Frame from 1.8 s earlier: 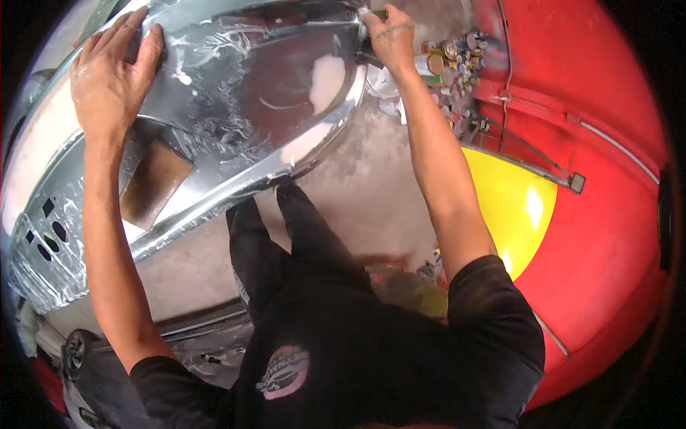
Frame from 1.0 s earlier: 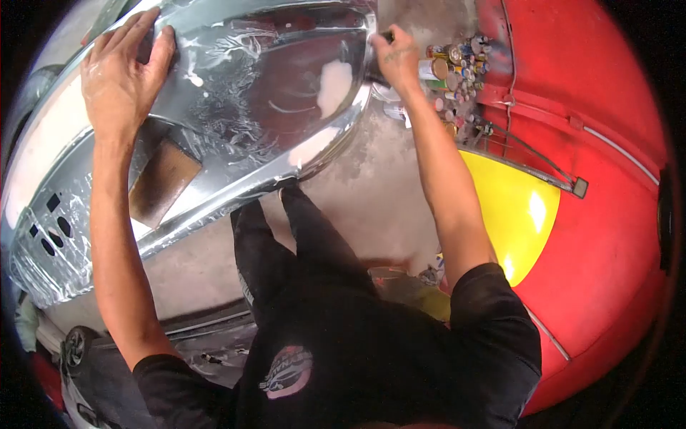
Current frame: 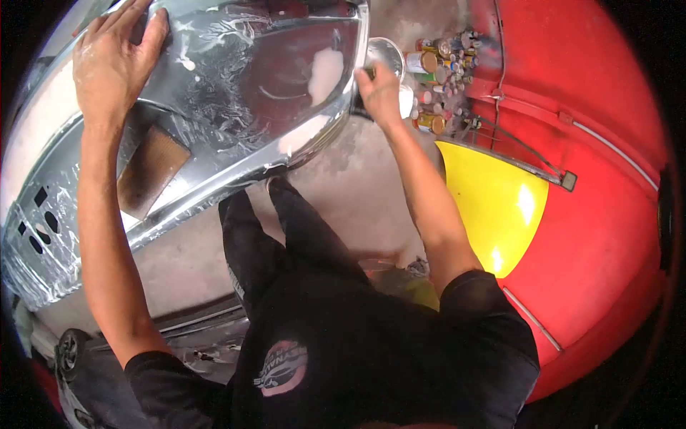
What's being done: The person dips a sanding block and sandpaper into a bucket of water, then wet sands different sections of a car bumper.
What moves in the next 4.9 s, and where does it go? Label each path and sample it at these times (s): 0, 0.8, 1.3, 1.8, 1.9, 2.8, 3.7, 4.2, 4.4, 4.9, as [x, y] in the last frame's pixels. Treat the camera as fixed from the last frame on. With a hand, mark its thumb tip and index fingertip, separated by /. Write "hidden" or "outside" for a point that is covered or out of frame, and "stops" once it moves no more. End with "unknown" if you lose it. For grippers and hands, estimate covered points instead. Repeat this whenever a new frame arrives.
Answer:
dark folded sandpaper sheet: [361, 91] [362, 103] [356, 121] [365, 99] [361, 106] [370, 76] [377, 39] hidden hidden hidden
left hand: [160, 12]/outside [162, 15]/[152, 1] [151, 17]/[144, 8] [156, 8]/[145, 3] [157, 16]/[146, 3] [159, 13]/outside [163, 12]/outside stops
right hand: [357, 67]/[366, 68] [353, 80]/[359, 74] [345, 96]/[349, 95] [354, 74]/[360, 75] [355, 83]/[361, 82] [362, 59]/[368, 55] [379, 5]/[380, 1] [391, 38]/[373, 14] [390, 52]/[377, 23] [376, 109]/[357, 81]

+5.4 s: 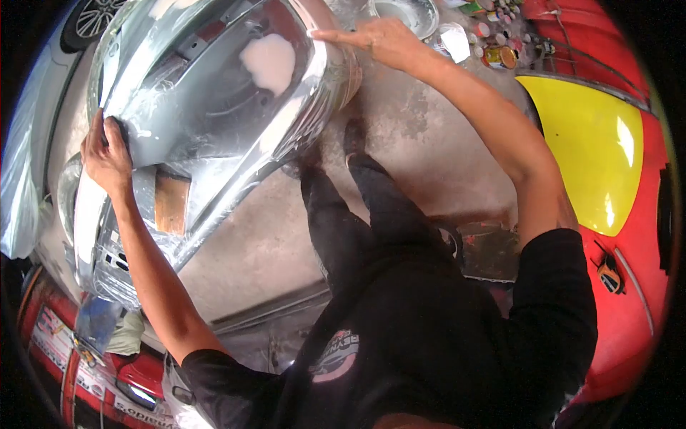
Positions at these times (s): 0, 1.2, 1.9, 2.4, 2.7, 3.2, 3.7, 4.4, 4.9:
dark folded sandpaper sheet: hidden [350, 53] [318, 89] [339, 139] [344, 146] [327, 131] [315, 15] outside outside
left hand: [110, 116]/[101, 108] [109, 116]/[100, 108] [287, 112]/[277, 92] [320, 124]/[311, 123] [318, 123]/[323, 109] [300, 126]/[306, 125] [103, 79]/[95, 67] [114, 72]/[114, 71] [114, 70]/[113, 67]
right hand: [359, 36]/[314, 35] [331, 30]/[316, 10] [333, 69]/[336, 52] [358, 123]/[359, 114] [366, 167]/[363, 146] [320, 141]/[321, 111] [297, 15]/[313, 7] outside [285, 2]/outside

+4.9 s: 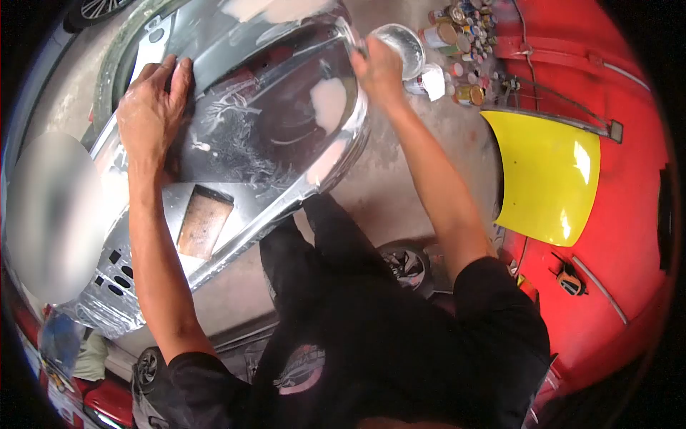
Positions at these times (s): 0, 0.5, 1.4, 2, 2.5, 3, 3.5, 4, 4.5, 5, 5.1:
dark folded sandpaper sheet: [358, 45] [348, 27] [355, 41] [358, 125] [360, 112] [360, 108] [362, 119] [361, 124] [362, 100] [363, 120] [363, 109]
left hand: [186, 58]/[173, 53] [186, 62]/[173, 57] [184, 64]/[170, 58] [189, 65]/[174, 59] [188, 72]/[172, 67] [173, 77]/[165, 86] [175, 78]/[166, 86] [176, 77]/[170, 87] [176, 79]/[168, 87] [179, 77]/[173, 81] [177, 76]/[169, 81]
right hand: [352, 48]/[366, 49] [341, 30]/[356, 28] [350, 48]/[360, 41] [356, 110]/[365, 110] [363, 103]/[374, 106] [358, 95]/[367, 99] [359, 105]/[367, 111] [356, 108]/[361, 111] [360, 87]/[369, 89] [358, 105]/[361, 106] [360, 98]/[368, 101]

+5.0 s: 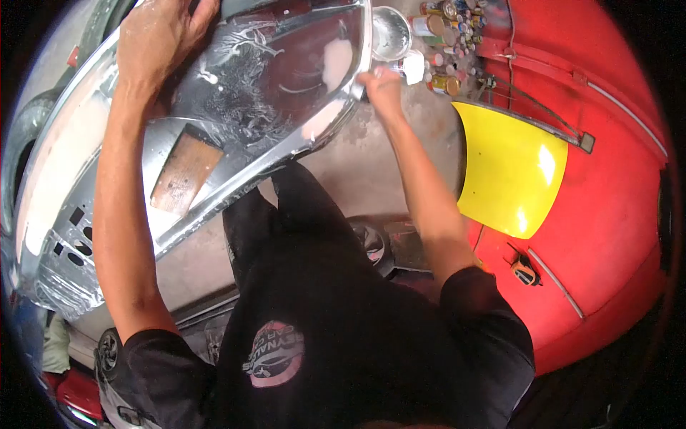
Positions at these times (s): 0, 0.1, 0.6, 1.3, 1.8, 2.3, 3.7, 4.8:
dark folded sandpaper sheet: [361, 86] [364, 75] [369, 87] [373, 68] [372, 80] [370, 72] [373, 80] [378, 54]
right hand: [359, 70]/[361, 73] [364, 64]/[370, 68] [363, 72]/[369, 71] [367, 58]/[374, 57] [370, 66]/[376, 65] [364, 69]/[371, 67] [373, 64]/[378, 62] [373, 57]/[378, 59]

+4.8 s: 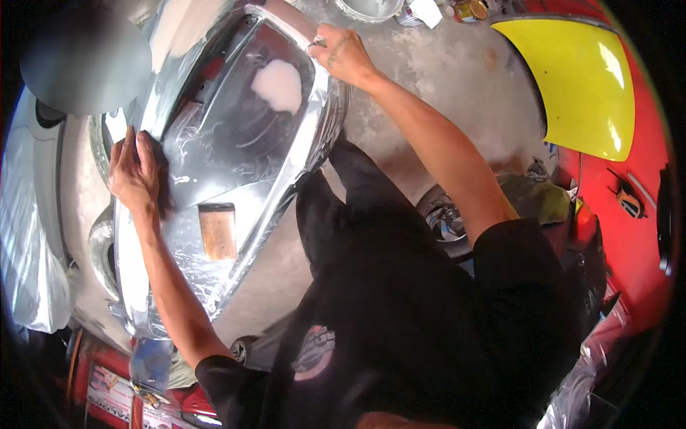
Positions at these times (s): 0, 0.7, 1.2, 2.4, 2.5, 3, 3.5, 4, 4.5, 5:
dark folded sandpaper sheet: [319, 45] [300, 24] [265, 3] [292, 15] [275, 5] [264, 4] [257, 10] [261, 17] [248, 13] [255, 13]
right hand: [315, 52]/[325, 48] [292, 27]/[299, 18] [260, 7]/outside [282, 19]/[288, 11] [269, 13]/[275, 2] [264, 12]/[271, 8] [260, 13]/[264, 5] [260, 19]/[267, 9] [247, 18]/[256, 6] [249, 17]/[260, 6]

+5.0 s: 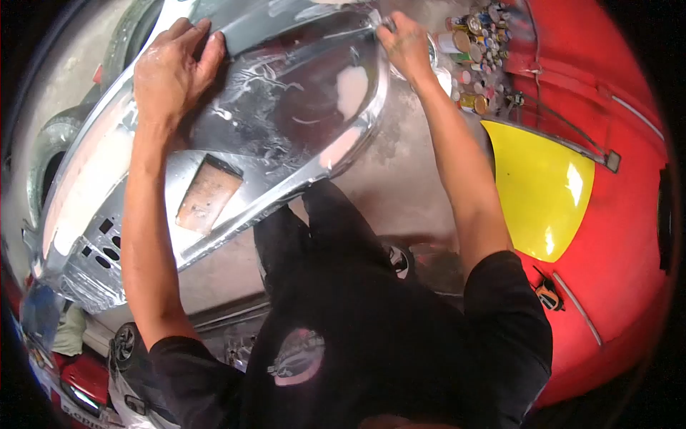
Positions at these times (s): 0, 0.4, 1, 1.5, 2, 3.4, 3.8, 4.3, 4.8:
dark folded sandpaper sheet: [382, 23] hidden hidden hidden hidden hidden [425, 153] [287, 197] [185, 245]
left hand: [220, 32]/[207, 19] [222, 30]/[209, 18] [222, 26]/[209, 16] [222, 27]/[211, 15] [229, 26]/[214, 16] [229, 26]/[217, 16] [226, 32]/[226, 4] [274, 206]/[265, 174] [165, 246]/[176, 245]
right hand: [377, 23]/[388, 21] [416, 36]/[378, 18] [409, 121]/[379, 99] [415, 52]/[393, 25] [394, 135]/[384, 99] [403, 136]/[386, 109] [437, 142]/[436, 129] [307, 191]/[287, 168] [226, 229]/[192, 222]

